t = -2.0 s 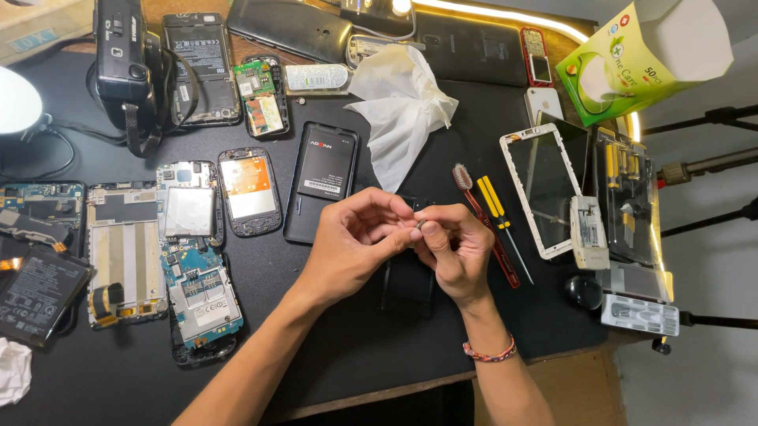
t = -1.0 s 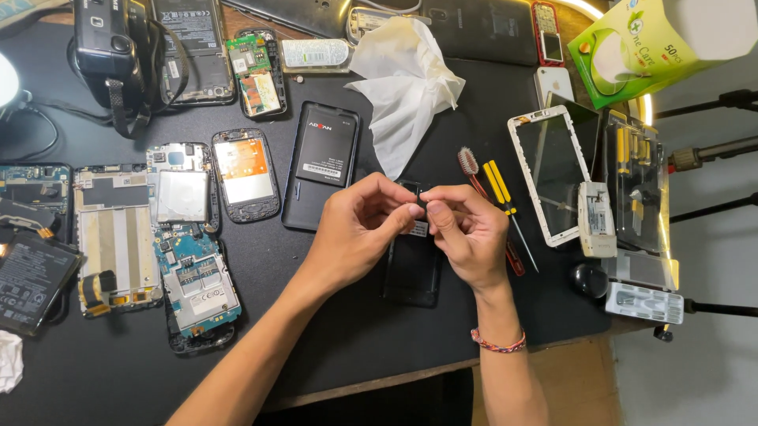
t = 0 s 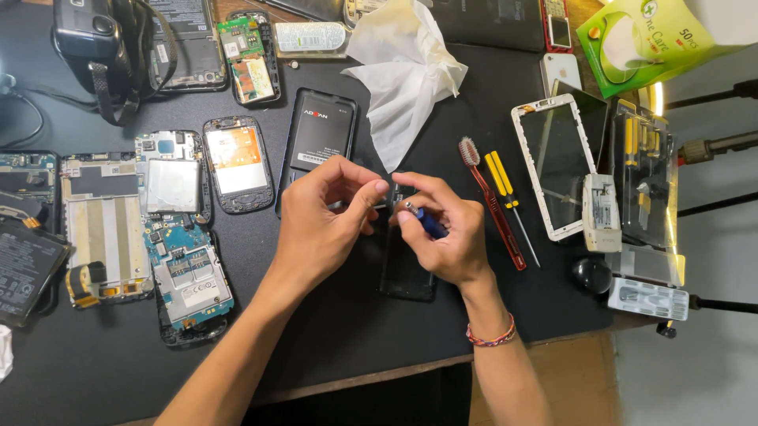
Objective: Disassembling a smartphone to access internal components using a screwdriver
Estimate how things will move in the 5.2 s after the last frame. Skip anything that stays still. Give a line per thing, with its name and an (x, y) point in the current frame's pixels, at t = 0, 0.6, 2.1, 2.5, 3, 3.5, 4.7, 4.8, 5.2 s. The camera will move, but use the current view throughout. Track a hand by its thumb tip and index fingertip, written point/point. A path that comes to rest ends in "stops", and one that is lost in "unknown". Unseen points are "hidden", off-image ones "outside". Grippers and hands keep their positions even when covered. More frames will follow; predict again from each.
blue-handled screwdriver: (428, 221) (432, 229) (443, 188) (393, 223) (332, 230) (312, 219) (284, 248) (279, 251) (279, 252)
black smartphone with back removed and white label: (407, 244) (407, 244) (378, 245) (315, 270) (276, 288) (265, 298) (258, 288) (257, 288) (265, 285)
left hand: (385, 184)/(379, 184) (414, 208)/(410, 203) (358, 240)/(341, 228) (282, 243)/(286, 253) (310, 316)/(288, 286) (271, 323)/(272, 324) (263, 317)/(265, 317) (261, 317)/(266, 317) (273, 318)/(272, 313)
right hand: (399, 209)/(392, 178) (412, 221)/(413, 190) (457, 182)/(480, 159) (402, 217)/(422, 185) (334, 225)/(348, 191) (308, 217)/(331, 179) (278, 262)/(292, 222) (272, 260)/(283, 224) (278, 262)/(288, 228)

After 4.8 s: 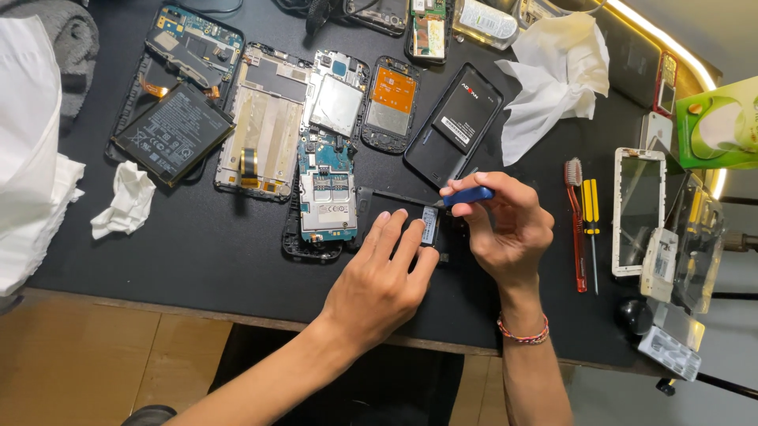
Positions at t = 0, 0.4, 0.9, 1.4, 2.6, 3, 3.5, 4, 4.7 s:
blue-handled screwdriver: (463, 196) (465, 198) (482, 200) (471, 202) (444, 200) (439, 206) (439, 199) stops
right hand: (452, 203)/(478, 173) (457, 206)/(490, 178) (477, 207)/(509, 183) (462, 209)/(485, 194) (444, 211)/(447, 199) (466, 214)/(453, 223) (442, 205)/(455, 201) (448, 201)/(466, 194) (444, 206)/(464, 204)

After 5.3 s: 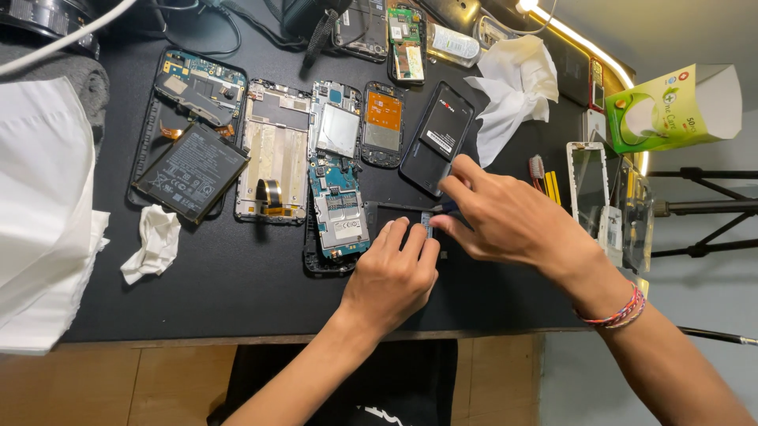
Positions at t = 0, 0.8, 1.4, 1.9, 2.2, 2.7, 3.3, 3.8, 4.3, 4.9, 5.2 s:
blue-handled screwdriver: (447, 207) (448, 203) (452, 207) (457, 208) (443, 212) (449, 210) (448, 207) (451, 204) (456, 200) (470, 200) (468, 198)
right hand: (441, 217)/(457, 199) (454, 208)/(460, 200) (453, 214)/(452, 204) (448, 210)/(452, 206) (449, 216)/(451, 220) (456, 216)/(458, 207) (442, 216)/(441, 203) (447, 220)/(435, 191) (441, 207)/(434, 179) (455, 209)/(444, 172) (453, 198)/(437, 170)

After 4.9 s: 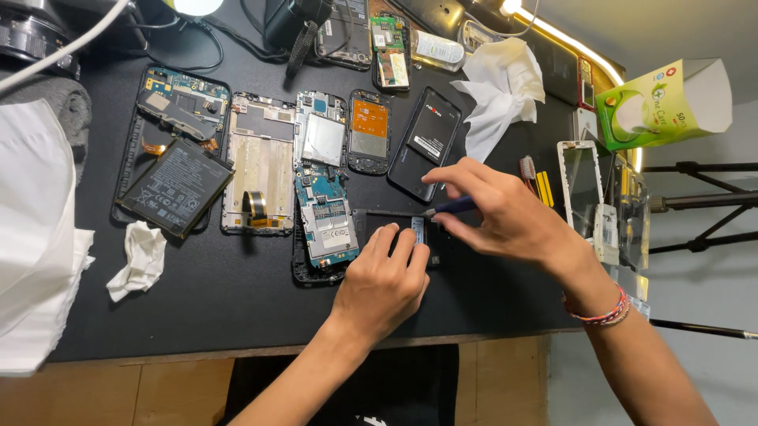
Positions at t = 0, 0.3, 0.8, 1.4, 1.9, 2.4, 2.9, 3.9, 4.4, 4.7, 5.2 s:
blue-handled screwdriver: (454, 206) (451, 204) (452, 211) (447, 202) (448, 206) (460, 205) (469, 184) (494, 181) (480, 191) (477, 203) (445, 206)
left hand: (413, 260)/(412, 256) (412, 260)/(410, 256) (413, 260)/(412, 254) (412, 260)/(411, 258) (412, 261)/(410, 259) (415, 259)/(412, 257) (418, 258)/(415, 255) (440, 184)/(443, 177) (408, 223)/(415, 216) (408, 251)/(413, 226) (374, 260)/(385, 226)
right hand: (439, 216)/(426, 179) (437, 205)/(419, 177) (440, 212)/(424, 182) (435, 223)/(420, 178) (447, 205)/(428, 191) (458, 196)/(452, 179) (475, 177)/(473, 168) (502, 176)/(497, 167) (477, 187)/(481, 180) (480, 199)/(476, 195) (440, 205)/(443, 205)

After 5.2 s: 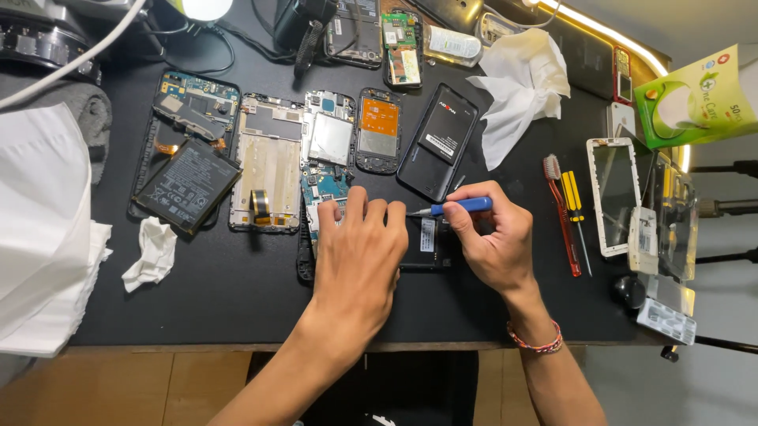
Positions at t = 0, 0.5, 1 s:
blue-handled screwdriver: (455, 207) (453, 201) (436, 194)
left hand: (381, 261)/(392, 227) (399, 267)/(399, 213) (389, 256)/(388, 201)
right hand: (449, 206)/(453, 205) (446, 195)/(451, 195) (419, 194)/(428, 191)

